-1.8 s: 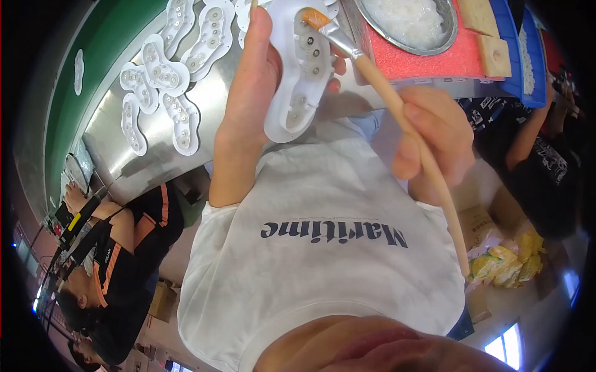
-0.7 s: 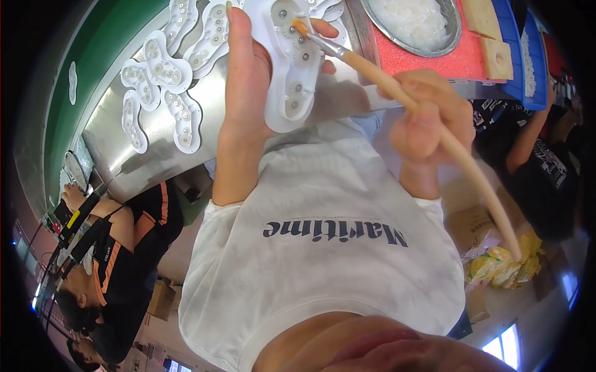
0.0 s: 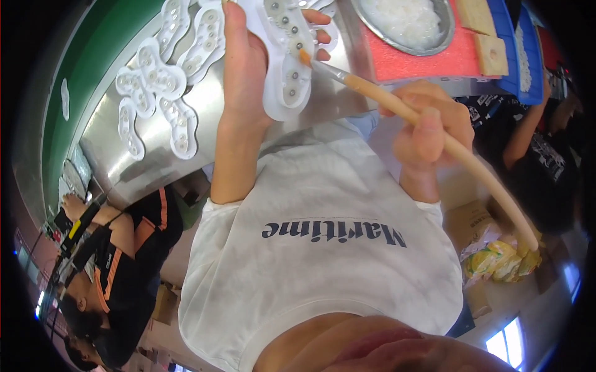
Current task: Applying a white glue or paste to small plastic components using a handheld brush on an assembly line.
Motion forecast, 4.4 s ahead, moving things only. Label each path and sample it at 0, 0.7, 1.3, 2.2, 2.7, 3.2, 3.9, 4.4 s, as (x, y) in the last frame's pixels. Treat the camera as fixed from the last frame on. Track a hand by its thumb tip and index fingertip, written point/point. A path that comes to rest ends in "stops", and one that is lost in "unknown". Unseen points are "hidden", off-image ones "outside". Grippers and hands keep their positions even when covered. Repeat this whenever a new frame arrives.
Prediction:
wooden-handled brush: (436, 132) (481, 53) (447, 87) (437, 123) (424, 102) (419, 86) (414, 136) (419, 135)
white curved plastic gear housing: (288, 46) (302, 56) (301, 45) (290, 51) (279, 42) (276, 48) (291, 63) (290, 65)
left hand: (219, 11)/outside (267, 13)/(321, 5) outside (248, 0)/outside (212, 1)/outside outside outside outside
right hand: (427, 119)/(415, 102) (468, 28)/(454, 27) (460, 80)/(441, 67) (426, 104)/(419, 91) (434, 81)/(417, 82) (439, 67)/(417, 67) (400, 119)/(392, 91) (412, 144)/(397, 102)

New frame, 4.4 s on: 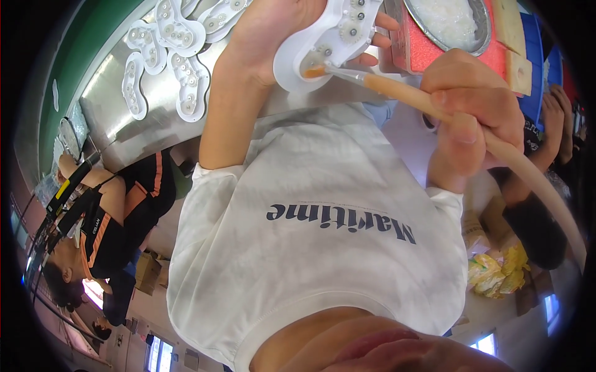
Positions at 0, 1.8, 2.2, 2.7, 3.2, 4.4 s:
wooden-handled brush: (470, 128) (470, 104) (470, 110) (469, 55) (481, 83) (458, 124)
white curved plastic gear housing: (333, 33) outside outside outside outside (290, 9)
right hand: (466, 136)/(451, 92) (456, 86)/(451, 69) (454, 73)/(446, 72) (472, 33)/(446, 37) (508, 77)/(487, 60) (446, 95)/(451, 77)

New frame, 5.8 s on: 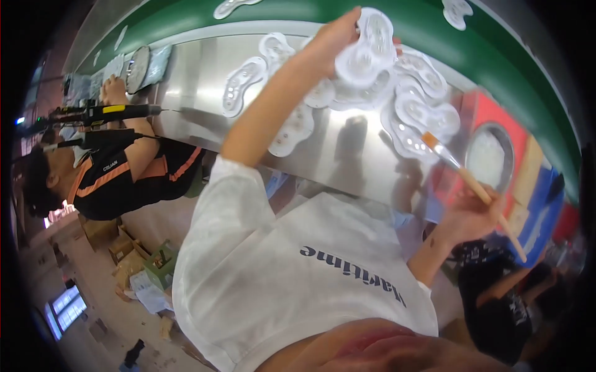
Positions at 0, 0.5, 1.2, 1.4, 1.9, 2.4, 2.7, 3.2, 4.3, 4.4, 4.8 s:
wooden-handled brush: (477, 188) (497, 191) (495, 211) (496, 217) (505, 246) (516, 236) (517, 227) (513, 228) (509, 238) (510, 239) (506, 264)
white curved plastic gear housing: (369, 46) (233, 2) outside stops
white curved plastic gear housing: (235, 7) (235, 7) (388, 21) (405, 72) (390, 75) (390, 75) (390, 75) (390, 75) (389, 65) (397, 65) (499, 87)
white curved plastic gear housing: (456, 11) (456, 11) (426, 5) (421, 5) (409, 4) (412, 46) (397, 153) (372, 151) (349, 149) (349, 149) hidden
left hand: (365, 13)/(387, 27) (240, 1)/outside (382, 35)/(387, 3) (402, 80)/(409, 52) outside (435, 10)/(440, 13) (388, 101)/(414, 119) (371, 123)/(383, 132) (392, 78)/(387, 57) (395, 76)/(390, 56) (490, 95)/(491, 66)
right hand: (505, 204)/(486, 192) (515, 202)/(500, 190) (513, 222)/(501, 209) (511, 225)/(499, 215) (518, 258)/(509, 245) (524, 237)/(517, 227) (525, 223)/(517, 214) (522, 232)/(515, 221) (519, 244)/(512, 232) (520, 244)/(512, 234) (513, 272)/(508, 257)

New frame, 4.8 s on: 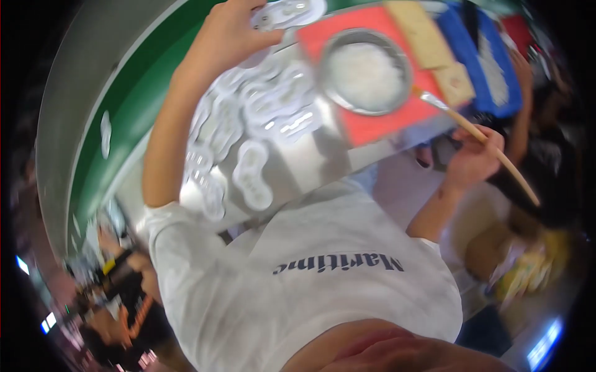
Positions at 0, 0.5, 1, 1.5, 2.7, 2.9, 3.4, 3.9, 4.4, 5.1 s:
wooden-handled brush: (481, 138) (494, 197) (488, 203) (489, 195) (451, 96) (477, 105) (448, 86) (458, 84) (432, 110) (392, 165)
white curved plastic gear housing: (287, 13) (455, 4) (506, 59) (493, 55) hidden hidden hidden hidden hidden hidden
white curved plastic gear housing: hidden hidden hidden hidden (275, 164) (268, 160) (276, 116) (290, 109) (301, 105) (278, 127)
left hand: (289, 29)/(271, 6) (453, 6)/outside (494, 54)/(501, 51) (478, 21)/(486, 17) (281, 173)/(258, 161) (278, 174)/(260, 161) (245, 95)/(289, 84) (257, 93)/(303, 76) (268, 88)/(317, 73) (246, 99)/(294, 80)
right hand: (495, 138)/(479, 129) (507, 204)/(496, 193) (500, 213)/(490, 203) (502, 205)/(491, 195) (477, 102)/(449, 92) (492, 103)/(472, 97) (426, 65)/(417, 67) (456, 68)/(442, 68) (470, 108)/(435, 100) (382, 144)/(373, 142)

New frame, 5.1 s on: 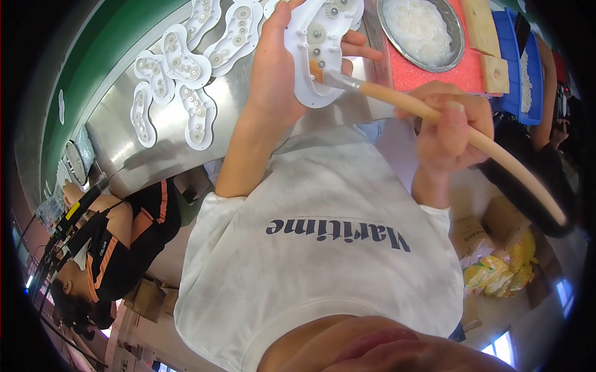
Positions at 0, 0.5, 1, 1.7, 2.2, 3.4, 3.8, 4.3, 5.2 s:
wooden-handled brush: (456, 127) (449, 137) (448, 122) (456, 89) (455, 110) (521, 103) (474, 89) (472, 96) (436, 155)
white curved plastic gear housing: (319, 42) (309, 44) (315, 48) (323, 53) (313, 47) (329, 39) (338, 50) (341, 55) (329, 58)
left hand: outside (275, 2)/(345, 2) (288, 4)/(347, 4) (285, 18)/(337, 7) (275, 14)/(327, 2) (300, 11)/outside (306, 22)/(334, 0) (309, 36)/(335, 9) (288, 52)/(300, 5)
right hand: (455, 101)/(438, 95) (436, 116)/(429, 106) (425, 104)/(423, 99) (459, 79)/(443, 67) (457, 95)/(447, 85) (532, 99)/(517, 88) (498, 91)/(475, 80) (495, 98)/(475, 87) (437, 161)/(439, 129)

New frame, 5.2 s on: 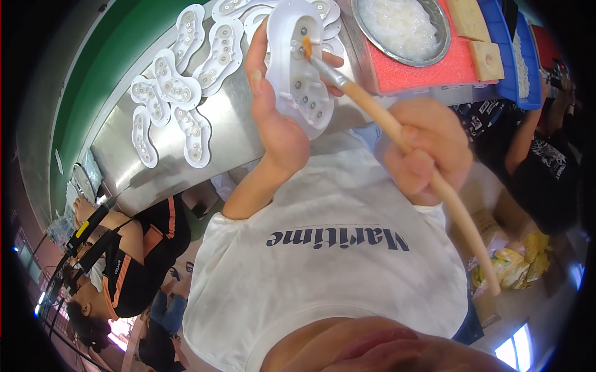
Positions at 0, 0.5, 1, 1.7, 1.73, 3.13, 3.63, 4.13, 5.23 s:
wooden-handled brush: (414, 153) (407, 138) (407, 137) (406, 126) (405, 128) (409, 126) (404, 94) (408, 119) (420, 119)
white curved plastic gear housing: (298, 70) (294, 71) (289, 72) (275, 71) (275, 71) (257, 73) (277, 72) stops
left hand: (253, 73)/(264, 21) (246, 72)/(267, 25) (242, 68)/(264, 21) (228, 55)/(247, 24) (227, 56)/(244, 24) (212, 37)/(262, 8) (238, 35)/(295, 11) (239, 33)/(294, 14) (237, 31)/(288, 12)
right hand: (416, 160)/(416, 125) (396, 133)/(399, 100) (395, 128)/(400, 106) (394, 122)/(395, 97) (392, 120)/(392, 96) (403, 108)/(397, 94) (409, 86)/(390, 76) (387, 102)/(386, 99) (388, 95)/(388, 91)

